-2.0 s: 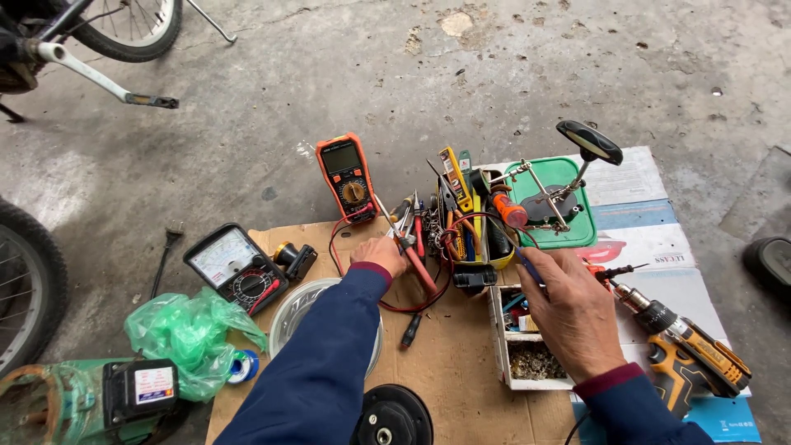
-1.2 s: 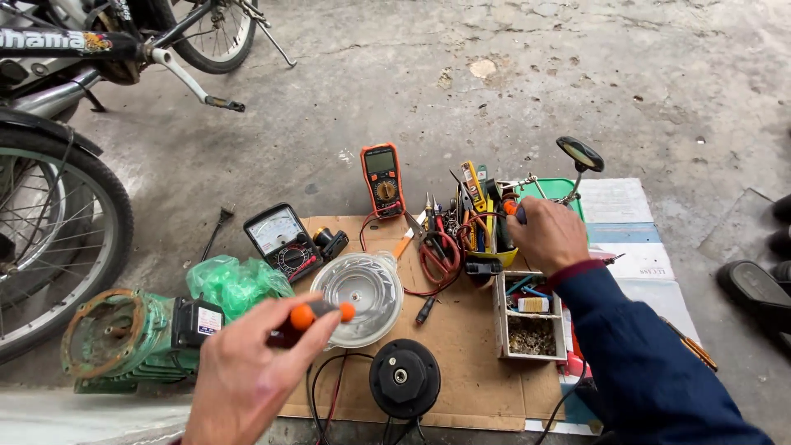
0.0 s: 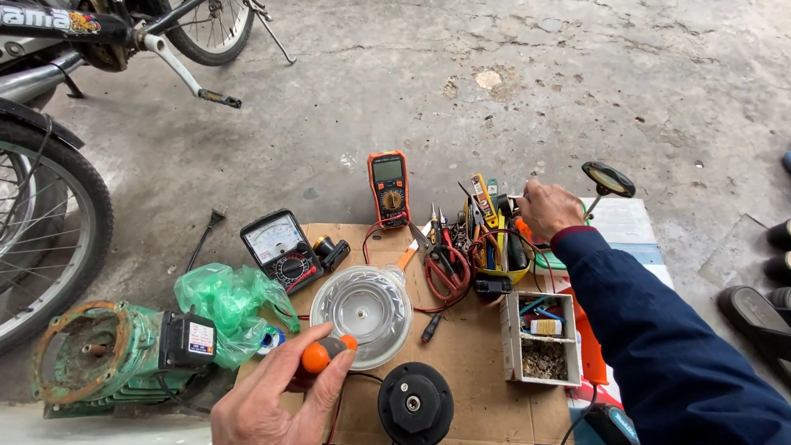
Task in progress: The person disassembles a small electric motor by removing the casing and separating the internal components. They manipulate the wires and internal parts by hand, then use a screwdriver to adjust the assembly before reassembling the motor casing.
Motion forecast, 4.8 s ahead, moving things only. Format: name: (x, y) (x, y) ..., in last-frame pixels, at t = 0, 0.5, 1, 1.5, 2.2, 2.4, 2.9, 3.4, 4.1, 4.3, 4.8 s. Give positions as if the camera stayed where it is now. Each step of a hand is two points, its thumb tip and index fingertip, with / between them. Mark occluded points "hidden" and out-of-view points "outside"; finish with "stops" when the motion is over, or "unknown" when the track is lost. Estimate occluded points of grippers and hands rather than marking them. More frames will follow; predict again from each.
orange and black screwdriver: (339, 347) (392, 366) (567, 433) outside outside outside outside outside (533, 442) outside (482, 433)
small motor assembly with round black cap: (414, 403) (414, 403) (414, 403) (410, 400) (408, 417) (412, 415) (412, 414) (417, 415) (380, 409) (381, 406) (386, 417)
left hand: (347, 348)/(327, 325) (409, 431)/(389, 385) outside/(353, 404) (447, 430)/(386, 366) outside/(387, 385) outside/(401, 393) outside/(406, 396) outside/(411, 405) (368, 430)/(358, 405) (359, 429)/(368, 400) (359, 423)/(384, 403)
right hand: (521, 193)/(533, 204) (487, 357)/(438, 375) outside/(559, 439) outside outside outside outside outside outside outside (457, 438)/outside

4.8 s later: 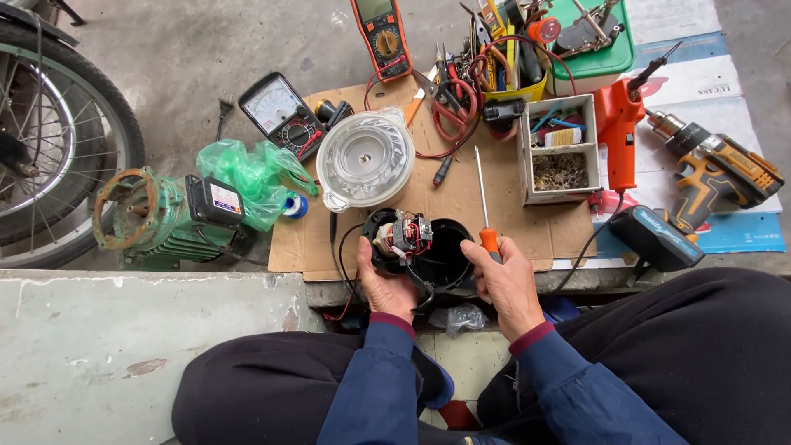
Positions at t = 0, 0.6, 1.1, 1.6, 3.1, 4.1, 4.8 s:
orange and black screwdriver: (488, 236) (472, 251) (470, 246) (476, 240) (441, 233) (515, 242) (516, 207)
small motor assembly with round black cap: (398, 239) (396, 244) (396, 235) (390, 243) (389, 237) (393, 218) (412, 210)
black and steel cylindrical motor casing: (442, 255) (435, 262) (431, 256) (435, 244) (410, 231) (444, 233) (444, 233)
left hand: (365, 236)/(392, 224) (353, 249)/(379, 235) (368, 228)/(366, 213) (377, 238)/(341, 231) (427, 249)/(367, 218) (415, 226)/(364, 194) (439, 227)/(386, 169)
right hand: (463, 242)/(480, 255) (451, 262)/(465, 270) (460, 255)/(470, 256) (466, 247)/(478, 251) (439, 247)/(438, 233) (516, 254)/(532, 247) (523, 208)/(520, 202)

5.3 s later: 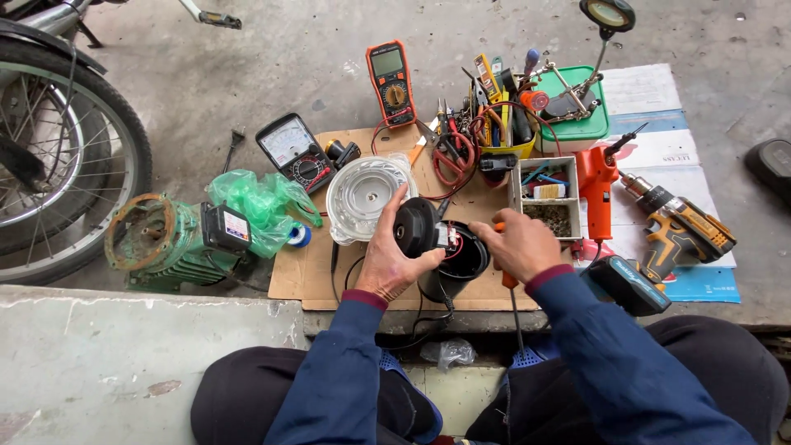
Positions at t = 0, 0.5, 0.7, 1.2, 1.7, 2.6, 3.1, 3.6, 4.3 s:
orange and black screwdriver: (509, 277) (469, 318) (467, 324) (464, 330) (546, 275) (489, 240) (497, 238) (489, 239) (510, 228)
small motor assembly with round black cap: (424, 230) (399, 248) (399, 248) (400, 246) (407, 240) (429, 218) (440, 211) (443, 208) (430, 214)
left hand: (443, 253)/(403, 179) (418, 249)/(362, 220) (412, 248)/(364, 223) (418, 246)/(369, 219) (427, 240)/(381, 216) (463, 219)/(406, 194) (474, 212)/(419, 184) (476, 211)/(421, 180) (449, 221)/(407, 186)
right hand: (478, 224)/(495, 227) (464, 274)/(469, 283) (460, 280)/(459, 295) (452, 280)/(455, 292) (512, 273)/(524, 255) (491, 229)/(500, 227) (499, 228)/(509, 226) (487, 235)/(496, 229) (521, 218)/(530, 216)

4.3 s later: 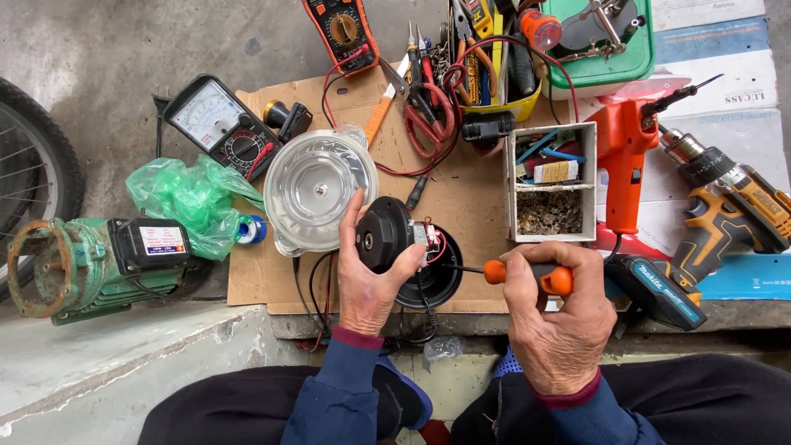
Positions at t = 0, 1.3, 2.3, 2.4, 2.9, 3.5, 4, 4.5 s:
orange and black screwdriver: (502, 272) (465, 279) (485, 261) (482, 261) (477, 259) (468, 256) (471, 258) (469, 265)
small motor assembly with round black cap: (393, 235) (398, 228) (408, 224) (410, 222) (403, 223) (406, 222) (405, 228) (412, 223)
left hand: (418, 250)/(362, 192) (423, 237)/(367, 189) (444, 232)/(382, 187) (448, 233)/(385, 185) (447, 233)/(377, 181) (449, 236)/(379, 180) (438, 240)/(373, 185) (451, 241)/(386, 178)
right hand: (518, 255)/(532, 256) (467, 268)/(477, 266) (496, 247)/(505, 246) (493, 247)/(505, 247) (485, 241)/(498, 245) (470, 252)/(479, 244) (454, 258)/(462, 248) (465, 266)/(468, 255)

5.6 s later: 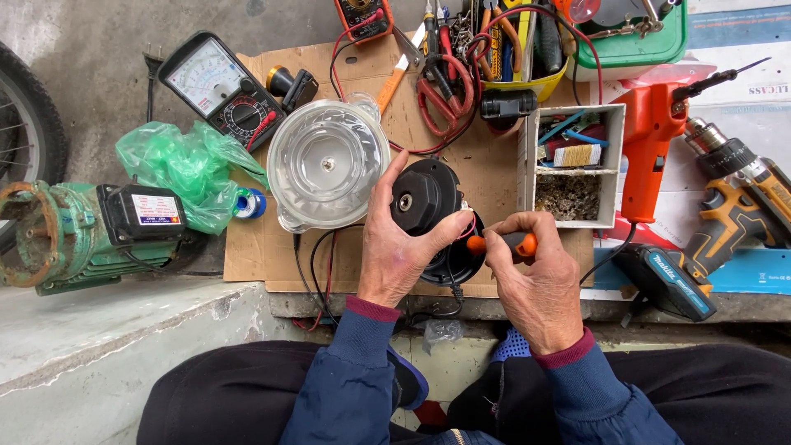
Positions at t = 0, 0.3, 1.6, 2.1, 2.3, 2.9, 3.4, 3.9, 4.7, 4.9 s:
orange and black screwdriver: (482, 245) (485, 246) (493, 245) (484, 244) (476, 246) (468, 249) (457, 255) (452, 256) (457, 235) (469, 234)
small motor assembly with round black cap: (428, 199) (421, 198) (434, 196) (433, 197) (424, 199) (408, 208) (393, 223) (390, 231) (396, 234) (401, 234)
left hand: (474, 223)/(407, 149) (462, 218)/(397, 150) (480, 219)/(412, 146) (479, 221)/(411, 145) (466, 219)/(401, 147) (450, 225)/(387, 160) (427, 233)/(369, 174) (426, 240)/(361, 187) (435, 248)/(367, 191) (443, 252)/(373, 187)
right hand: (491, 236)/(502, 233) (490, 235)/(502, 234) (506, 233)/(517, 235) (480, 242)/(504, 233) (473, 255)/(480, 238) (467, 261)/(471, 239) (462, 264)/(452, 250) (442, 274)/(444, 261) (443, 253)/(476, 242) (452, 245)/(499, 235)

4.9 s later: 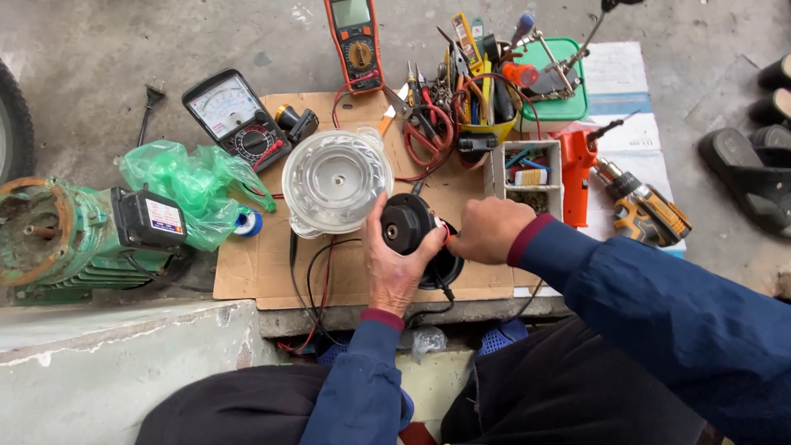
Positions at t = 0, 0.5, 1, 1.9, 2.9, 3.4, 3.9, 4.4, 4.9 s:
orange and black screwdriver: (454, 235) (447, 236) (446, 234) (443, 229) hidden hidden hidden (466, 222) (492, 195)
small motor assembly with round black cap: (409, 225) (402, 221) (396, 223) (395, 223) (396, 221) (392, 243) (397, 238) (403, 212) (384, 230)
left hand: (446, 233)/(383, 190) (439, 229)/(379, 188) (430, 226)/(372, 192) (427, 222)/(368, 196) (426, 218)/(366, 193) (418, 238)/(354, 222) (430, 234)/(363, 215) (440, 211)/(365, 183) (413, 228)/(337, 201)
right hand: (442, 243)/(475, 236) (442, 248)/(475, 242) (452, 244)/(458, 242) (428, 235)/(454, 234) (437, 245)/(446, 239) (428, 259)/(450, 252) (441, 249)/(438, 240) (447, 218)/(470, 219) (503, 171)/(520, 179)

